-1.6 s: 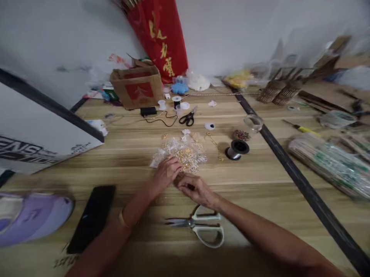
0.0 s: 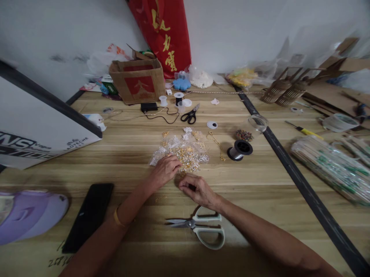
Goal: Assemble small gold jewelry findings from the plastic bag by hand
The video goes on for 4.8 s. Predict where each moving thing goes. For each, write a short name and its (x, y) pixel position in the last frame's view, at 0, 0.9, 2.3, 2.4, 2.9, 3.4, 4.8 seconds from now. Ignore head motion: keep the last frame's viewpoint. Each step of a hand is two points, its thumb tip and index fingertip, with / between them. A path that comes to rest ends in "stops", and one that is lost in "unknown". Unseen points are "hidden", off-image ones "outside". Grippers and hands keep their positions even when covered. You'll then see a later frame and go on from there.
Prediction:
small gold jewelry finding: hidden hidden (180, 164) (178, 165) (178, 179) (178, 182) (179, 184)
left hand: (180, 166)/(181, 169) (180, 167)/(179, 170) (180, 164)/(179, 166) (178, 166)/(177, 166) (178, 180)/(177, 180) (179, 184)/(177, 184) (180, 185)/(179, 185)

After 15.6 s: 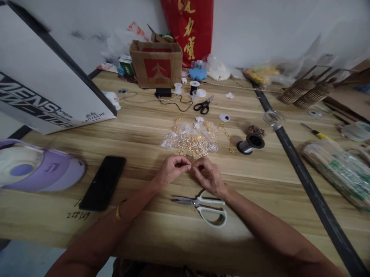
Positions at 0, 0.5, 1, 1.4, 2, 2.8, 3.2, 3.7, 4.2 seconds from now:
left hand: (191, 168)/(190, 168) (192, 167)/(191, 167) (192, 165)/(190, 167) (191, 166)/(190, 168) (192, 165)/(190, 169) (187, 162)/(184, 167) (185, 164)/(181, 168) (188, 168)/(185, 170) (188, 168)/(186, 170)
right hand: (194, 169)/(193, 170) (195, 169)/(194, 169) (194, 168)/(193, 169) (193, 169)/(192, 167) (193, 169)/(191, 168) (207, 160)/(199, 167) (215, 151)/(205, 160) (189, 176)/(191, 171) (190, 170)/(190, 171)

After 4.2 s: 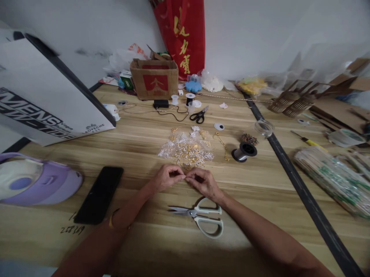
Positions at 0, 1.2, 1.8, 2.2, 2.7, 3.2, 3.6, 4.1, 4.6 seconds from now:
thin gold beaded strand: (185, 177) (184, 175) (184, 175) (184, 175) (184, 175) (184, 174) (187, 170) (189, 167) (189, 166)
left hand: (185, 177)/(182, 179) (183, 175)/(181, 178) (183, 175)/(181, 178) (183, 176)/(181, 178) (183, 175)/(181, 178) (183, 175)/(180, 178) (180, 164)/(181, 165) (182, 166)/(182, 168) (182, 167)/(180, 170)
right hand: (186, 179)/(186, 180) (187, 177)/(186, 179) (187, 177)/(184, 179) (187, 178)/(185, 179) (187, 178)/(185, 179) (187, 178)/(185, 179) (190, 174)/(189, 177) (192, 172)/(191, 173) (192, 172)/(191, 173)

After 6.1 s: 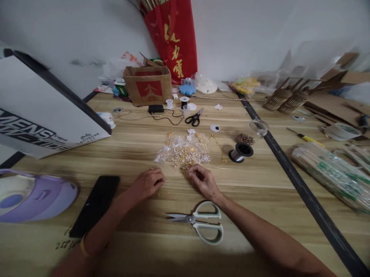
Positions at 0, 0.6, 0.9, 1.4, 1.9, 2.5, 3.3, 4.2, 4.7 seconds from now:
thin gold beaded strand: (187, 168) (188, 166) (189, 167) (186, 175) (186, 179) stops
left hand: (162, 180)/(162, 185) (165, 175)/(166, 178) (176, 167)/(177, 169) (174, 165)/(177, 165) (173, 164)/(176, 164) (181, 172)/(185, 173) (181, 172)/(191, 175) (180, 167)/(181, 168) (181, 167)/(181, 170)
right hand: (189, 174)/(189, 175) (192, 169)/(192, 168) (193, 171)/(193, 170) (189, 178)/(187, 179) (187, 198)/(181, 197) stops

